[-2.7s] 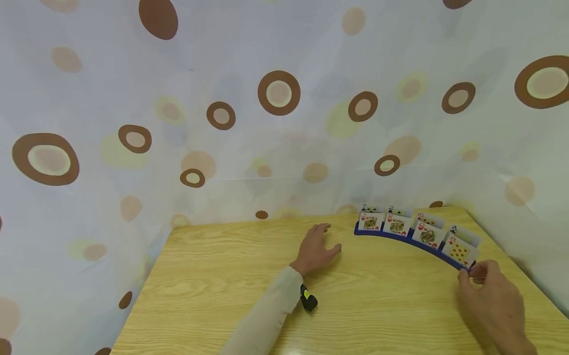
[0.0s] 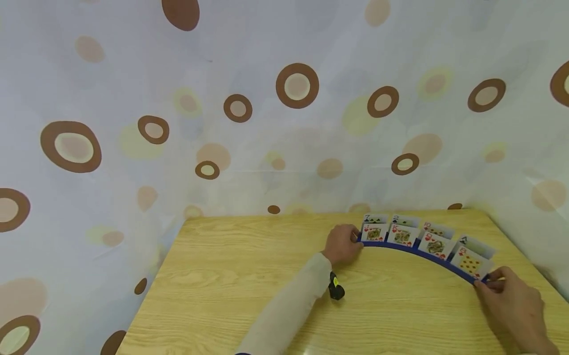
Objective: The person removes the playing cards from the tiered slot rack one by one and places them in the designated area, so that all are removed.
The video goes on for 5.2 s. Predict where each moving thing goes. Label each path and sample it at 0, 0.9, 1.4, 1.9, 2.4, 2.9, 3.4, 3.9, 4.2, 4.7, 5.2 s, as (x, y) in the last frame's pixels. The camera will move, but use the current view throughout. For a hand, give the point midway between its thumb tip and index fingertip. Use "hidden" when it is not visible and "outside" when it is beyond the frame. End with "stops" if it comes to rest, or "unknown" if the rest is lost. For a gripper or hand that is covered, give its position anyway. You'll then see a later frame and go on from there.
blue curved card rack: (418, 253) (379, 251) (352, 251) (338, 252) (326, 252) (319, 252) stops
eight of diamonds card: (470, 264) (425, 255) (395, 251) (380, 250) (368, 250) (361, 249) (362, 250) (362, 249) (361, 249) (359, 249) (340, 262)
queen of hearts card: (436, 247) (395, 243) (366, 242) (351, 243) (340, 244) (333, 244) stops
king of hearts card: (403, 236) (364, 236) (336, 238) (322, 241) (312, 242) (305, 243) stops
jack of hearts card: (374, 233) (337, 237) (311, 242) (296, 247) (287, 248) (280, 250) stops
left hand: (364, 236) (330, 242) (307, 249) (294, 255) (285, 258) (279, 259) stops
right hand: (482, 278) (436, 266) (408, 262) (393, 262) (382, 261) (376, 261) (376, 260) (377, 253) (376, 250) (373, 248) (357, 259)

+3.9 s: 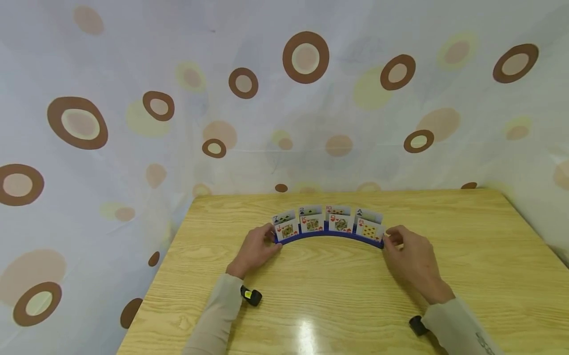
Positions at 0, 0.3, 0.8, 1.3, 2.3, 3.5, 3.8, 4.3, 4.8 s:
eight of diamonds card: (370, 231) (369, 231) (367, 230) (347, 243) (333, 276) stops
right hand: (385, 235) (385, 231) (381, 229) (364, 240) (348, 267) (352, 245) (360, 222) stops

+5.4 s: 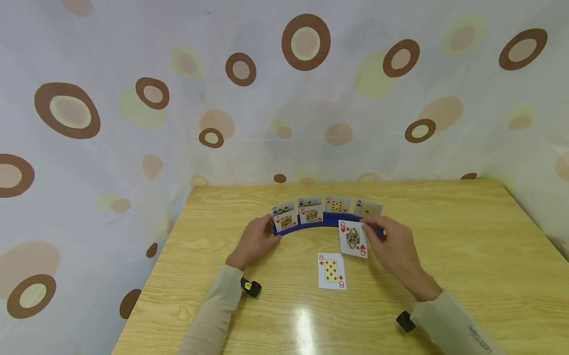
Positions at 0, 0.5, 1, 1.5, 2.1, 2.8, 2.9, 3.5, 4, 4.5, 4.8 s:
queen of hearts card: (353, 239) (365, 264) (364, 271) stops
right hand: (366, 224) (376, 244) (373, 252) (373, 255) (373, 253) (363, 237) (358, 233) (336, 213) (331, 208) (329, 207) (327, 209)

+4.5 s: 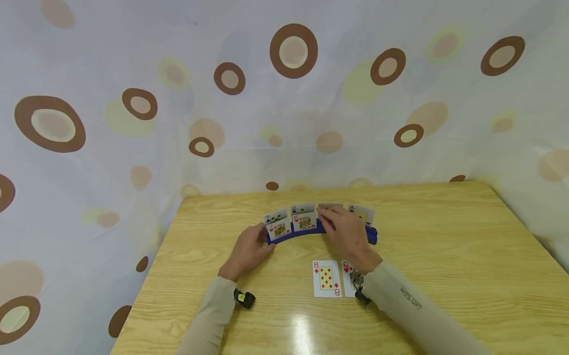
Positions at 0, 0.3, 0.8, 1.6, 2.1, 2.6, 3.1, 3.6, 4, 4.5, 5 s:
king of hearts card: (305, 222) (304, 223) (304, 225) (318, 228) (338, 234) (359, 248) (383, 265) (389, 274) stops
right hand: (322, 213) (319, 215) (321, 219) (334, 218) (354, 221) (375, 232) (393, 245) (400, 256) (398, 258) (398, 257) (385, 236)

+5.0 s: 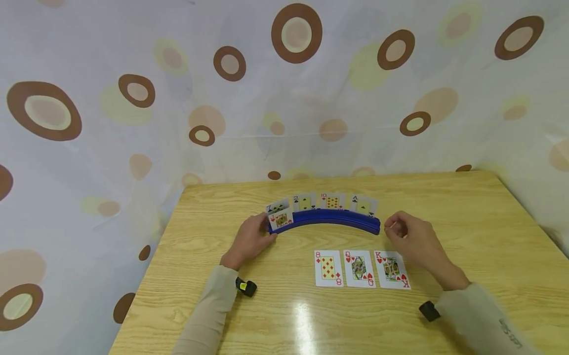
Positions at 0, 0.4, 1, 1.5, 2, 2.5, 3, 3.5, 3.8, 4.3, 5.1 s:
jack of hearts card: (281, 219) (281, 219) (281, 219) (281, 219) (281, 219) (281, 219) (281, 219) (281, 223) (282, 223) (289, 220) (328, 229)
right hand: (388, 227) (364, 223) (325, 212) (310, 210) (304, 209) (302, 210) (300, 211) (299, 215) (299, 215) (306, 213) (345, 216)

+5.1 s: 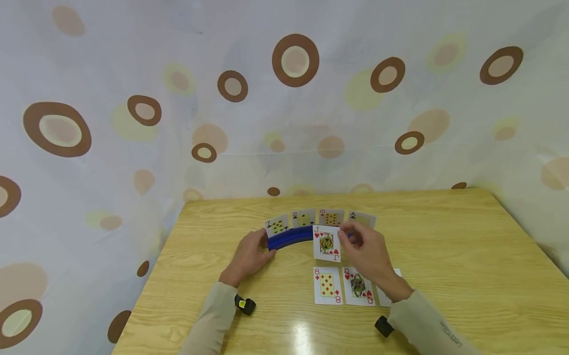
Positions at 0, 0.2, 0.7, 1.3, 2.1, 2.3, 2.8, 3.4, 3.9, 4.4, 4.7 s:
jack of hearts card: (326, 243) (338, 246) (364, 255) (392, 268) (423, 285) (424, 287) (423, 286) (418, 288) stops
right hand: (343, 230) (355, 235) (378, 239) (406, 250) (432, 262) (433, 265) (434, 267) (429, 263) (410, 248) (381, 225) (380, 219)

